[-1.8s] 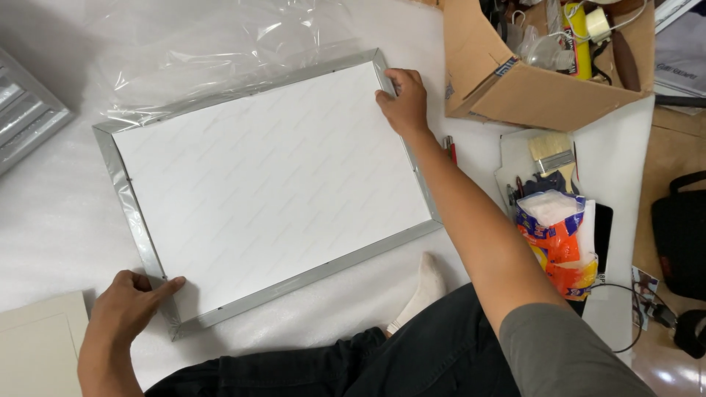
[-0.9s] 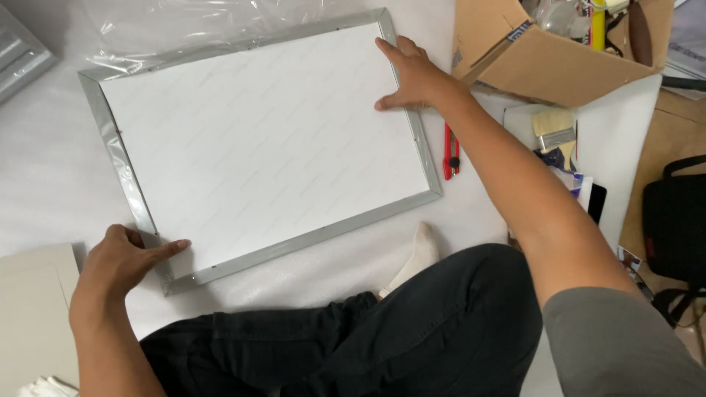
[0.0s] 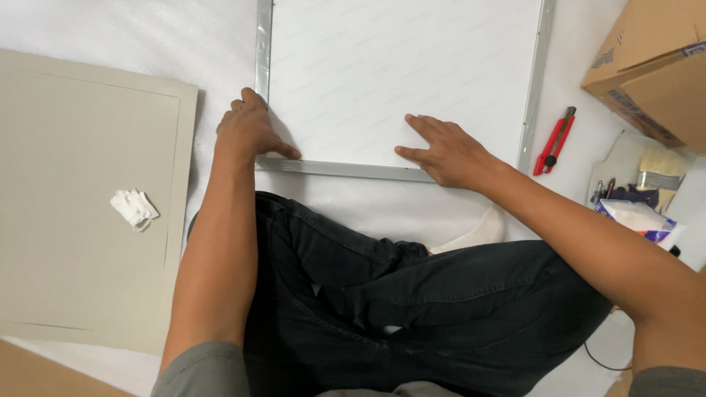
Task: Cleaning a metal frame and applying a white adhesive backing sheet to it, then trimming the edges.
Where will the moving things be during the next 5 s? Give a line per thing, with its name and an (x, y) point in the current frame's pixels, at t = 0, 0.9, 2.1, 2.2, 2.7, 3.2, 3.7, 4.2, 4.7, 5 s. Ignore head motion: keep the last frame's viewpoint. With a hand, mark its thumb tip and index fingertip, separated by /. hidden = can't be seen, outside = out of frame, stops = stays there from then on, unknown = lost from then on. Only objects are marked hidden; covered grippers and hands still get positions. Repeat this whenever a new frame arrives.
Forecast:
left hand: (300, 158)/(256, 113) (364, 175)/(362, 141) (359, 181)/(347, 166) (365, 181)/(360, 193) (307, 88)/(301, 105) (290, 92)/(281, 93) (269, 87)/(259, 88) (255, 72)/(231, 62) (276, 150)/(254, 142) (280, 138)/(251, 146)
right hand: (422, 164)/(400, 151) (396, 148)/(393, 127) (401, 26)/outside (419, 35)/(436, 4) (576, 134)/(575, 119) (576, 162)/(565, 162) (548, 157)/(539, 159) (533, 161)/(536, 164) (504, 183)/(546, 158) (511, 166)/(534, 163)

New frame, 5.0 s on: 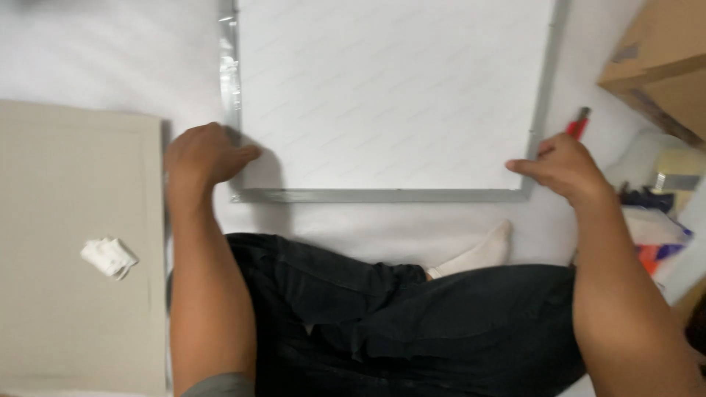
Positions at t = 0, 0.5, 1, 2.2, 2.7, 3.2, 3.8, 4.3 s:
red utility knife: (576, 128) (576, 128) (623, 150) (520, 76) (575, 94) (593, 111) stops
left hand: (258, 155)/(228, 165) (238, 133)/(207, 157) (237, 107)/(203, 107) (387, 158)/(378, 126) (220, 97)/(203, 97) (249, 129)/(190, 111) (256, 142)/(191, 114) (310, 128)/(235, 86)
right hand: (511, 165)/(537, 158) (571, 142)/(569, 147) (595, 154)/(603, 150) (528, 83)/(521, 71) (574, 113)/(615, 92) (491, 165)/(516, 164) (495, 184)/(517, 170) (473, 137)/(516, 100)

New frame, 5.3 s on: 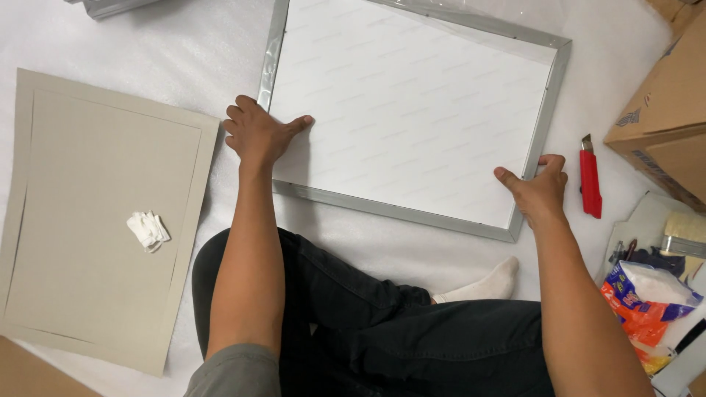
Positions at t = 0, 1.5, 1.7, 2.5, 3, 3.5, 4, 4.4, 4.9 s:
white-backed photo sheet: (408, 114) (408, 114) (408, 114) (408, 114) (381, 113) (378, 113) (375, 115) (388, 120) (388, 121)
left hand: (311, 118)/(258, 108) (330, 125)/(272, 100) (330, 122)/(273, 98) (91, 88)/(124, 80) (131, 84)/(156, 74) (230, 89)/(222, 82) (290, 109)/(270, 91) (291, 108)/(269, 86) (290, 108)/(266, 85)
right hand: (499, 169)/(540, 163) (491, 86)/(516, 51) (493, 79)/(517, 51) (310, 19)/outside (313, 11)/outside outside outside (330, 11)/outside (329, 9)/(323, 2)

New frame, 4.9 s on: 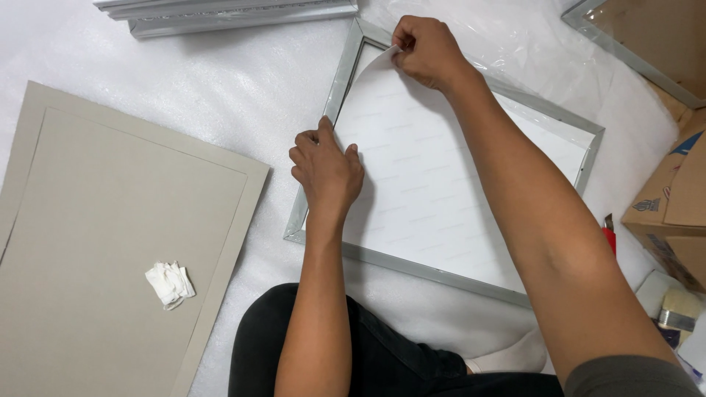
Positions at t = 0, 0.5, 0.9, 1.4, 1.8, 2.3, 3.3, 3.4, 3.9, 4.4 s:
white-backed photo sheet: (441, 176) (443, 170) (448, 179) (447, 173) (446, 175) (442, 174) (432, 173) (433, 173) (439, 158) (438, 161)
left hand: (350, 149)/(326, 121) (347, 145)/(336, 129) (345, 142)/(351, 142) (338, 145)/(340, 140) (337, 144)/(338, 139) (336, 146)/(332, 134) (325, 145)/(331, 132) (327, 144)/(331, 134) (337, 141)/(328, 134) (339, 143)/(326, 132)
right hand: (399, 60)/(397, 53) (429, 84)/(440, 77) (451, 93)/(450, 82) (499, 117)/(504, 102) (521, 122)/(524, 115) (526, 122)/(527, 121) (514, 163)/(504, 164) (513, 161)/(506, 162) (498, 91)/(498, 97) (466, 70)/(473, 84)

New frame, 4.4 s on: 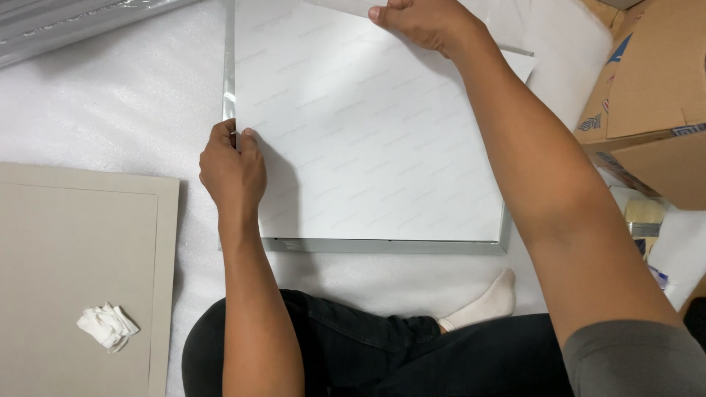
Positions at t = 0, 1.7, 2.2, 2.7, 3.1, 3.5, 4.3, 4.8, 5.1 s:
white-backed photo sheet: (373, 124) (372, 116) (372, 123) (368, 123) (366, 123) (365, 123) (337, 145) (346, 147) (351, 149)
left hand: (245, 135)/(232, 125) (234, 140)/(240, 139) (235, 140)/(238, 141) (226, 141)/(231, 139) (223, 133)/(231, 129) (224, 136)/(222, 123) (225, 151)/(214, 149) unknown

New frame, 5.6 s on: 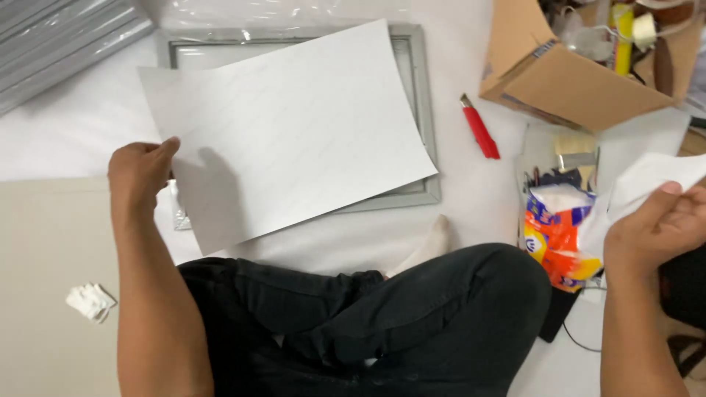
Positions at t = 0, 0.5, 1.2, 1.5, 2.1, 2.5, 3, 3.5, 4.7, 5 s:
white-backed photo sheet: (296, 135) (314, 131) (316, 131) (316, 130) (319, 130) (318, 129) (316, 124) (300, 123) (281, 127) (281, 127)
white tissue: (642, 187) (381, 77) (337, 61) (250, 65) (258, 69) (280, 61) (286, 145) (348, 169) (500, 228) (500, 228)
left hand: (174, 143)/(163, 154) (187, 146)/(175, 149) (184, 143)/(183, 151) (181, 143)/(181, 151) (187, 147)/(178, 149) (188, 147)/(180, 149) (187, 143)/(180, 148) (177, 141)/(168, 148) (175, 155)/(177, 159) (164, 155)/(166, 145)
right hand: (669, 182)/(683, 182) (333, 55)/(337, 42) (250, 64)/(282, 37) (198, 98)/(212, 58) (213, 99)/(225, 62) (236, 86)/(246, 50) (270, 115)/(274, 98) (351, 138)/(348, 114) (562, 301)/(564, 291) (559, 322)/(567, 310)

